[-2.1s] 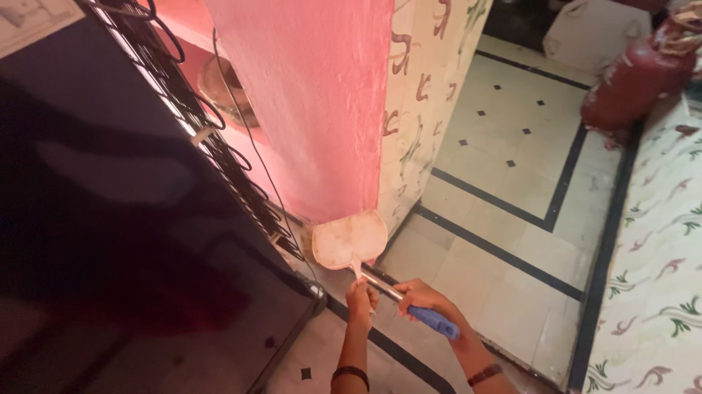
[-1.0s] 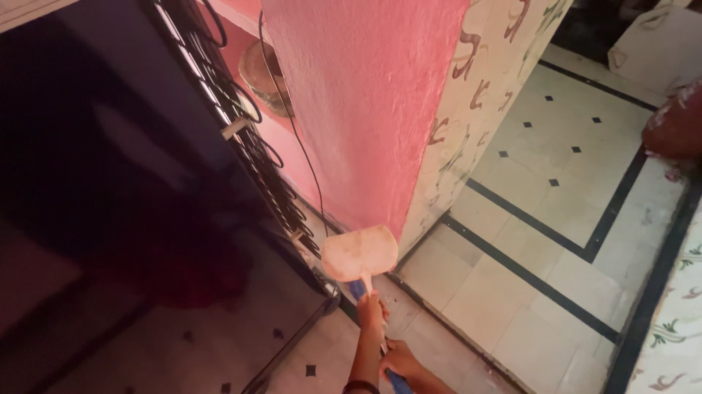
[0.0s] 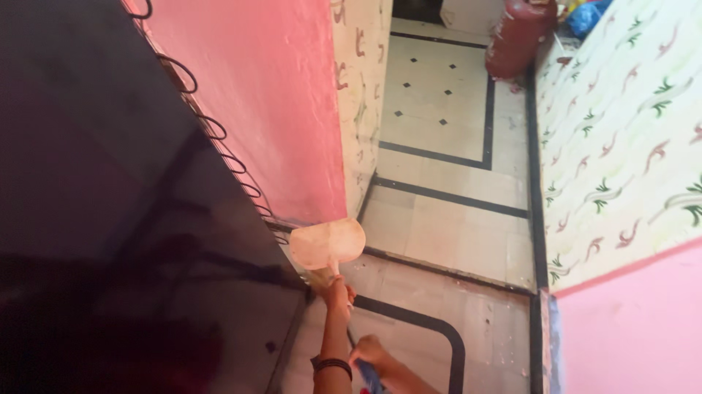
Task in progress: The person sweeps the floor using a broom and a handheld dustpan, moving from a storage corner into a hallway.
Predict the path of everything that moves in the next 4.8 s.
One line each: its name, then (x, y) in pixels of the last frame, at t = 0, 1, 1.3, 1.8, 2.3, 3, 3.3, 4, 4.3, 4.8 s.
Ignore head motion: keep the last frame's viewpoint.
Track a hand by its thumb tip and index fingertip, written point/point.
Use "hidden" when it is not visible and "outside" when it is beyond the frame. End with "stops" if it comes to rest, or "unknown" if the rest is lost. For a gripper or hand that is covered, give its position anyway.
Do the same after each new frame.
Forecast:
beige plastic dustpan: (328, 246) (361, 314) (373, 320) (379, 317) (403, 335) (424, 324) (448, 321) (442, 308) stops
broom with blue handle: (349, 326) (393, 365) (449, 379) (391, 362) (443, 385) (480, 389) (464, 371) (491, 369) (493, 353) (492, 349)
left hand: (340, 269)/(346, 272) (365, 347)/(368, 362) (371, 355)/(375, 364) (376, 352)/(379, 358) (393, 367)/(398, 373) (412, 357)/(416, 362) (430, 353)/(435, 358) (422, 340)/(426, 345) stops
right hand: (342, 363)/(341, 356) outside outside outside outside outside outside (453, 372)/(456, 375) (446, 387)/(453, 383) (444, 380)/(452, 379)

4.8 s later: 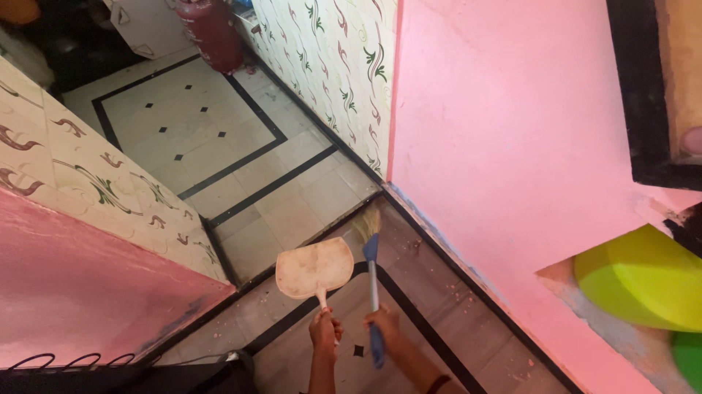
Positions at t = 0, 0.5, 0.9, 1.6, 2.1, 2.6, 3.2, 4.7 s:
beige plastic dustpan: (316, 271) (311, 266) (327, 275) (347, 282) (395, 302) (398, 321) (420, 356) outside
broom with blue handle: (372, 260) (380, 271) (416, 307) (385, 319) outside (419, 379) outside outside
left hand: (325, 308)/(332, 307) (320, 306)/(328, 305) (329, 314)/(338, 315) (350, 322)/(354, 330) (387, 344)/(393, 351) (389, 365)/(393, 375) outside outside
right hand: (366, 316)/(369, 308) (343, 323)/(353, 314) (394, 338)/(401, 340) (368, 369)/(373, 363) outside outside outside outside

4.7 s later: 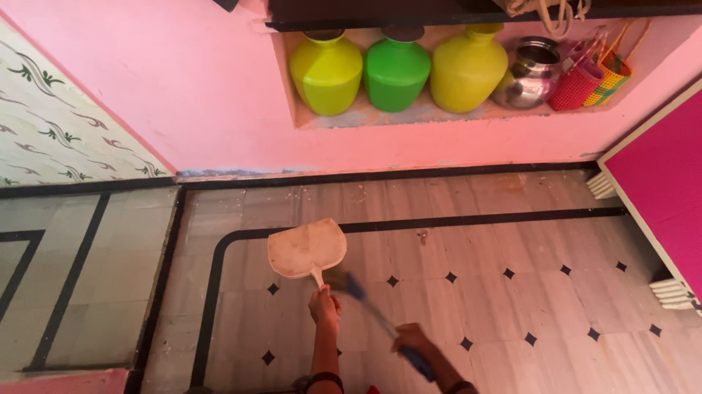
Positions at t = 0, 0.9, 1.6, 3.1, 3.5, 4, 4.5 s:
beige plastic dustpan: (308, 251) (284, 246) (274, 228) (343, 167) (373, 168) (399, 165) (422, 178)
broom with blue handle: (360, 295) (307, 269) (356, 213) (343, 201) (425, 204) (431, 195) (432, 237)
left hand: (325, 284)/(330, 286) (300, 276)/(308, 277) (293, 254)/(300, 255) (339, 194)/(344, 199) (364, 196)/(369, 200) (389, 190)/(393, 195) (403, 195)/(405, 203)
right hand: (386, 339)/(389, 332) (327, 316)/(328, 300) (346, 268)/(355, 260) (350, 238)/(355, 235) (428, 230)/(430, 236) (398, 234)/(418, 231) (410, 269)/(417, 276)

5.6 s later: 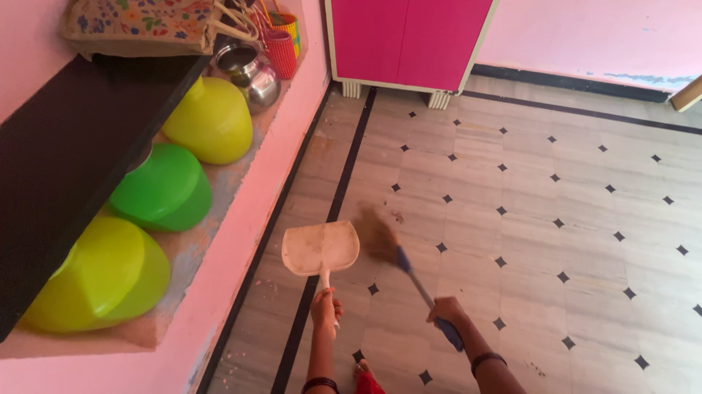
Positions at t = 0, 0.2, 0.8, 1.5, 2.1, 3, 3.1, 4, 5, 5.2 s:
beige plastic dustpan: (321, 251) (320, 261) (327, 267) (309, 285) (278, 301) (280, 288) (281, 284) (350, 261) (373, 275) (373, 274)
broom with blue handle: (407, 268) (399, 259) (377, 324) (304, 325) (344, 275) (329, 258) (332, 249) (401, 266) (351, 306) (370, 344)
left hand: (328, 287)/(335, 287) (327, 300)/(334, 299) (333, 307)/(340, 305) (319, 318)/(326, 316) (280, 330)/(294, 334) (274, 317)/(297, 321) (276, 313)/(299, 317) (339, 287)/(355, 298) (357, 297)/(373, 310) (356, 296)/(372, 311)
right hand: (421, 320)/(428, 314) (405, 323)/(411, 309) (417, 378)/(416, 359) outside/(364, 367) (360, 334)/(364, 326) (348, 298)/(347, 295) (339, 303)/(344, 296) (394, 321)/(410, 309) (380, 383)/(387, 384) (403, 388)/(408, 392)

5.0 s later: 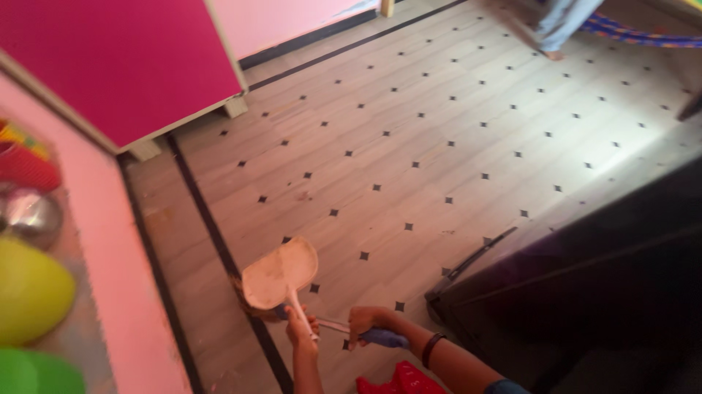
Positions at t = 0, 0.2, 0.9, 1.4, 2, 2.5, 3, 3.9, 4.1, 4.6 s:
beige plastic dustpan: (282, 275) (282, 275) (257, 303) (253, 312) (224, 325) (196, 315) (177, 307) (167, 297) (172, 279) (175, 266)
broom with blue handle: (284, 314) (322, 326) (303, 297) (339, 280) (242, 360) (257, 255) (219, 308) (206, 269) (232, 225) (224, 211)
left hand: (283, 302)/(304, 300) (282, 303)/(304, 301) (268, 330)/(287, 326) (263, 339)/(284, 332) (236, 346)/(257, 339) (211, 340)/(229, 334) (192, 328)/(209, 322) (189, 317)/(204, 313) (191, 301)/(206, 297) (192, 285)/(207, 283)
right hand: (350, 344)/(356, 340) (367, 331)/(374, 330) (360, 328)/(363, 317) (372, 299)/(381, 295) (323, 346)/(321, 341) (289, 291)/(294, 283) (274, 291)/(273, 286) (239, 282)/(231, 283) (253, 240)/(260, 242) (249, 252)/(251, 246)

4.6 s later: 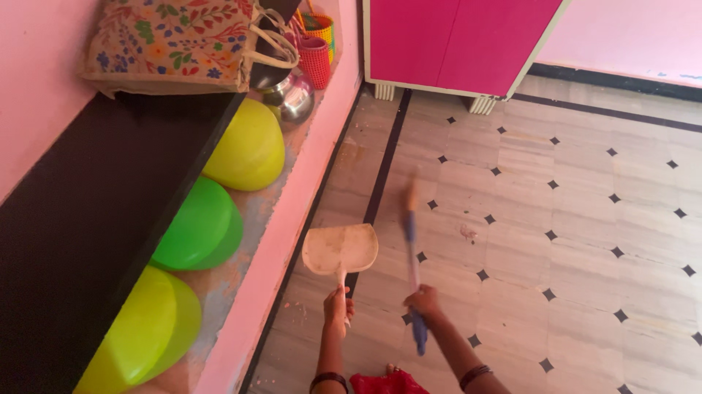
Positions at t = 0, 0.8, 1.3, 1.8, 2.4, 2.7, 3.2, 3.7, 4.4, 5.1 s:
beige plastic dustpan: (340, 252) (340, 236) (340, 224) (336, 219) (342, 185) (339, 176) (347, 175) (365, 173) (355, 171) (348, 168)
broom with blue handle: (411, 241) (418, 226) (374, 247) (408, 203) (404, 189) (368, 195) (429, 172) (412, 177) (387, 187) (370, 185)
left hand: (340, 281)/(349, 286) (339, 264)/(348, 269) (338, 251)/(347, 257) (333, 245)/(343, 252) (340, 212)/(349, 218) (340, 202)/(348, 208) (346, 203)/(354, 209) (362, 202)/(369, 208) (358, 198)/(364, 202) (347, 192)/(355, 197)
right hand: (400, 297)/(406, 292) (414, 278)/(420, 279) (396, 283)/(402, 280) (388, 262)/(401, 256) (393, 233)/(397, 227) (361, 225)/(366, 213) (424, 196)/(425, 201) (400, 221)/(406, 218) (390, 232)/(391, 219) (369, 222)/(371, 213)

